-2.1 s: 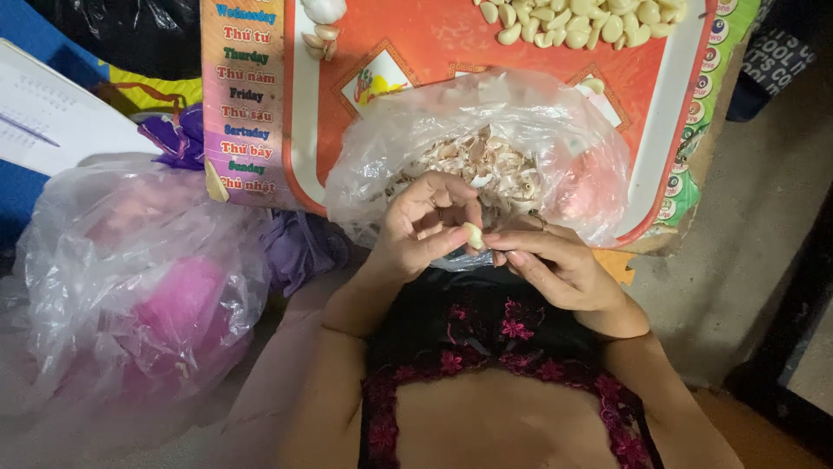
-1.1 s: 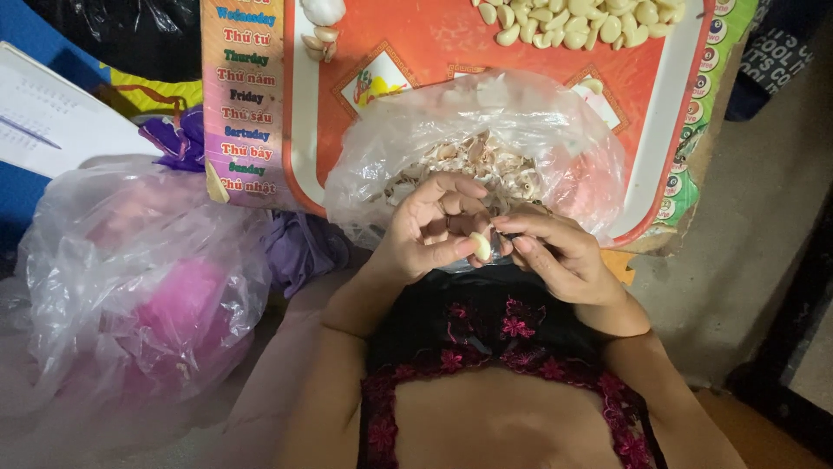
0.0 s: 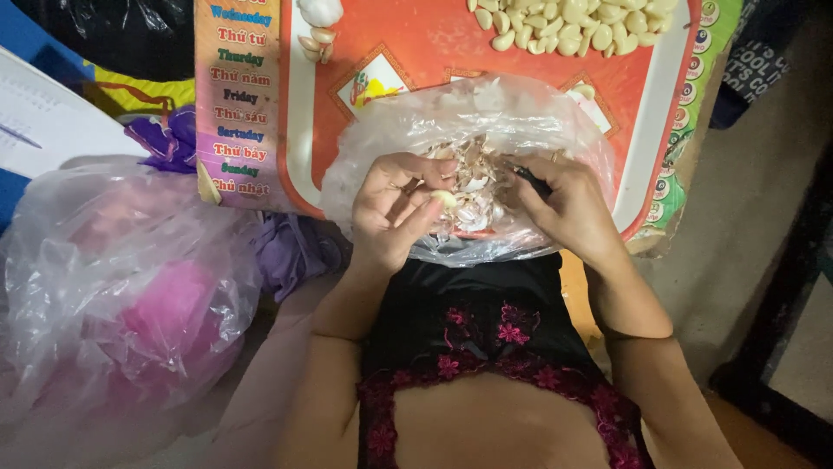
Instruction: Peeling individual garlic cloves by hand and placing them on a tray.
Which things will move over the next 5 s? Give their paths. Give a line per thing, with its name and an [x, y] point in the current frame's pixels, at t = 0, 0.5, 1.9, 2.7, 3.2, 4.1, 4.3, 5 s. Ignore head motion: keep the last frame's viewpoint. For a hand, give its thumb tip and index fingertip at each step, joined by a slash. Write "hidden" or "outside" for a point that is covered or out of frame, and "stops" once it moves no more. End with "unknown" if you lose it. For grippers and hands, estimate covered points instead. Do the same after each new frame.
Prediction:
pale peeled garlic clove: [444, 199] [462, 209] [472, 209] [470, 221] [453, 214] hidden hidden hidden
small black-handled knife: [523, 173] [521, 165] [502, 233] [524, 200] [523, 187] [521, 184] [516, 191] [505, 197]
left hand: [440, 201]/[429, 166] [452, 212]/[463, 190] [474, 227]/[473, 193] [461, 221]/[469, 204] [449, 222]/[447, 201] outside outside [302, 44]/[296, 45]
right hand: [508, 177]/[500, 167] [501, 188]/[506, 154] [518, 235]/[488, 214] [530, 207]/[501, 175] [510, 199]/[520, 189] [509, 194]/[508, 183] [501, 200]/[493, 180] [489, 208]/[490, 188]

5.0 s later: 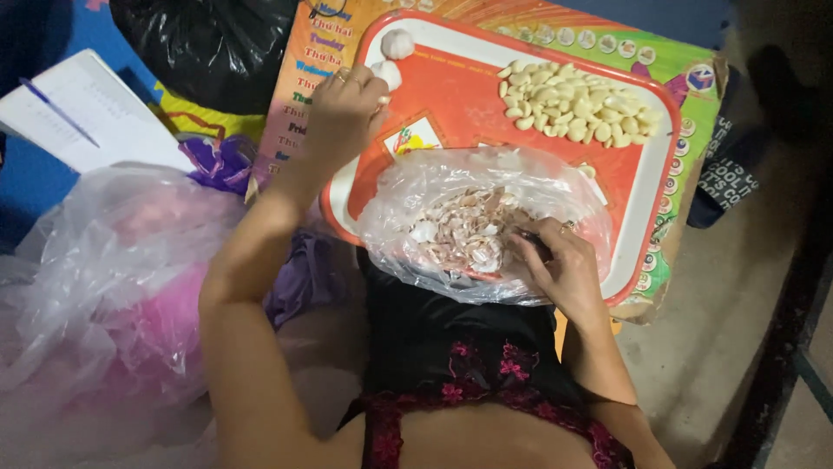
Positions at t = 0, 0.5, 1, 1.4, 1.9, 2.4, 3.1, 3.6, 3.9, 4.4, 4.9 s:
small black-handled knife: [527, 236] [519, 239] [531, 263] [520, 265] [519, 269] [524, 273] [522, 270] [526, 264] [529, 268] stops
plump garlic clove: hidden hidden [492, 240] [500, 255] [500, 258] stops
left hand: [377, 98]/[374, 97] [395, 94]/[401, 96] [494, 250]/[495, 218] [497, 260]/[497, 238] [499, 260]/[499, 244] [505, 259]/[505, 244] [508, 259]/[510, 245] [511, 257]/[513, 241] [510, 257]/[514, 245] [507, 256]/[511, 246] [507, 251]/[514, 241]
right hand: [513, 243]/[515, 227] [509, 247]/[503, 221] [534, 274]/[529, 233] [530, 276]/[514, 246] [525, 280]/[511, 250] [532, 281]/[511, 250] [533, 280]/[515, 251] [536, 274]/[520, 247] [542, 277]/[523, 254] [536, 280]/[517, 258] [533, 279]/[516, 257]

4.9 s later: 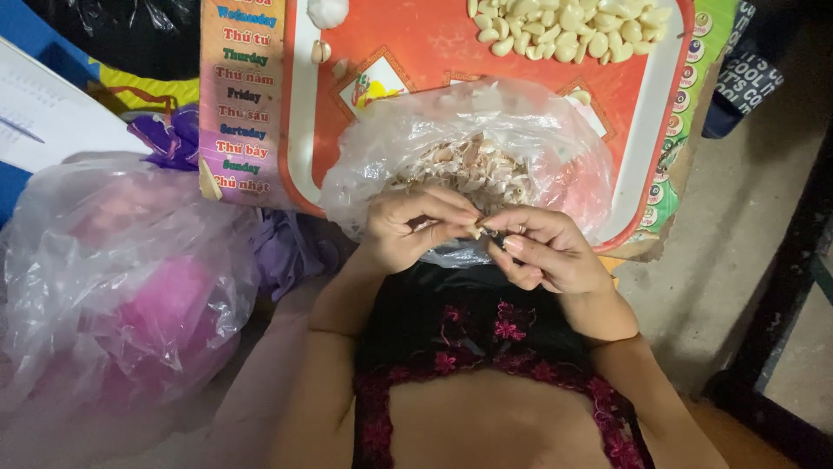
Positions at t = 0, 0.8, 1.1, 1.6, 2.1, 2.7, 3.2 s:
small black-handled knife: [500, 240] [504, 243] [510, 246] [512, 199] [497, 229] [503, 231] [494, 228]
plump garlic clove: [475, 229] [463, 225] [463, 217] [450, 221] [475, 226] [477, 211] [475, 215]
left hand: [472, 223]/[478, 213] [468, 230]/[469, 205] [462, 222]/[467, 196] [453, 230]/[459, 201] [473, 239]/[472, 213] [474, 223]/[476, 196] [474, 225]/[473, 201]
right hand: [509, 246]/[488, 225] [516, 253]/[500, 225] [523, 256]/[507, 235] [515, 211]/[497, 179] [510, 239]/[492, 212] [512, 243]/[496, 202] [507, 235]/[488, 205]

